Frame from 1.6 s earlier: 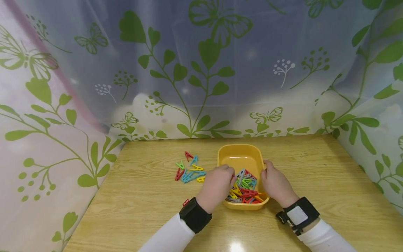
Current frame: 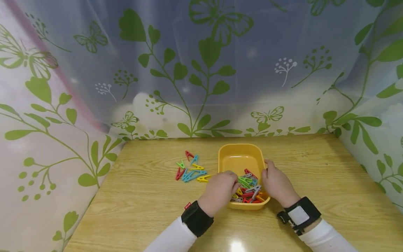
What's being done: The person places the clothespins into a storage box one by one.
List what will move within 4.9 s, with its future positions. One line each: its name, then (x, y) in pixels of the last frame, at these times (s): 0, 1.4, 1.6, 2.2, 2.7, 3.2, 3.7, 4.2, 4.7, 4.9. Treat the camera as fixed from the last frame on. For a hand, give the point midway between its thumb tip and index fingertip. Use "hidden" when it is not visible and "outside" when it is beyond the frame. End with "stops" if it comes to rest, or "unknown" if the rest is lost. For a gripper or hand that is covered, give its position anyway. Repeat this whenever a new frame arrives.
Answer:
yellow clothespin: (203, 178) (207, 179) (208, 181) hidden hidden hidden (223, 173) (224, 178) (226, 181) (231, 184)
left hand: (235, 183) (208, 178) (208, 180) (209, 181) (207, 181) (211, 169) (227, 172) (227, 178) stops

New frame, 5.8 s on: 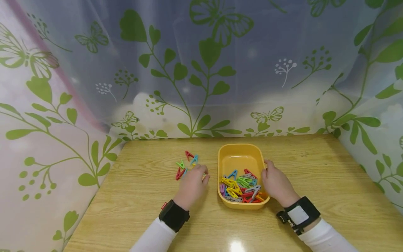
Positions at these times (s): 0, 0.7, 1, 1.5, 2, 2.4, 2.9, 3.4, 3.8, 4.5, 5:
blue clothespin: (190, 176) (190, 176) (192, 176) (193, 176) (194, 178) (204, 177) (218, 176) hidden hidden hidden hidden
left hand: (209, 173) (193, 175) (195, 175) (193, 177) (192, 177) (195, 173) (216, 177) (229, 184) (232, 187) (232, 189) (229, 185)

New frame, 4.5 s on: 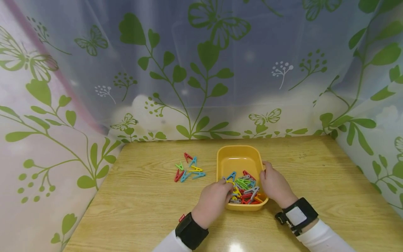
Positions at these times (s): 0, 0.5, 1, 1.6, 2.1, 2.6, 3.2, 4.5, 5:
blue clothespin: (199, 175) (199, 175) (199, 175) (199, 175) (199, 175) (199, 175) (200, 175) (212, 168) (230, 178)
left hand: (230, 190) (227, 186) (202, 174) (184, 177) (182, 179) (188, 176) (194, 177) (206, 171) (223, 180)

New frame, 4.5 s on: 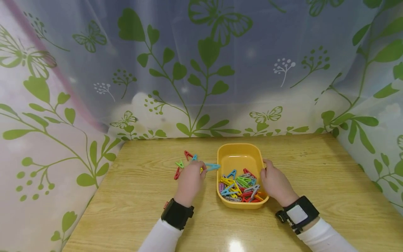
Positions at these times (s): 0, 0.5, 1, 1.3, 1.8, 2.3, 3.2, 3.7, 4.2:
blue clothespin: (213, 167) (230, 176) (236, 181) (237, 185) stops
left hand: (206, 169) (223, 178) (227, 182) (226, 183) (225, 181) (224, 180) (222, 179) (221, 179) (214, 175)

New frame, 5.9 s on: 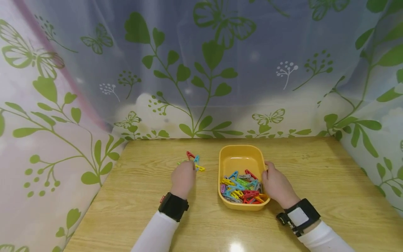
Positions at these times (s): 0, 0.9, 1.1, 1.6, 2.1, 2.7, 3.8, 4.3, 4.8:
red clothespin: (181, 173) (181, 173) (181, 173) (181, 173) hidden hidden (184, 176) (184, 173) (196, 166)
left hand: (195, 169) (237, 186) (237, 187) (233, 187) (202, 170) (186, 169) (183, 176) (183, 171) (196, 164)

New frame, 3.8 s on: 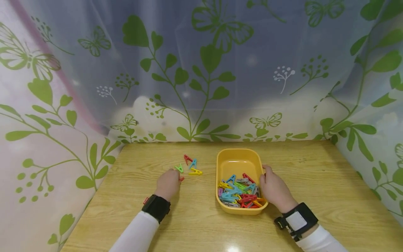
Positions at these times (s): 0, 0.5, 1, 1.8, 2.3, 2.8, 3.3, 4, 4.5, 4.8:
red clothespin: (181, 179) (182, 176) (193, 170) (228, 177) (231, 183) (232, 182) (232, 183) (223, 184) stops
left hand: (181, 179) (180, 175) (193, 168) (226, 177) (230, 181) (230, 183) (230, 183) (216, 172) (202, 168) (198, 169)

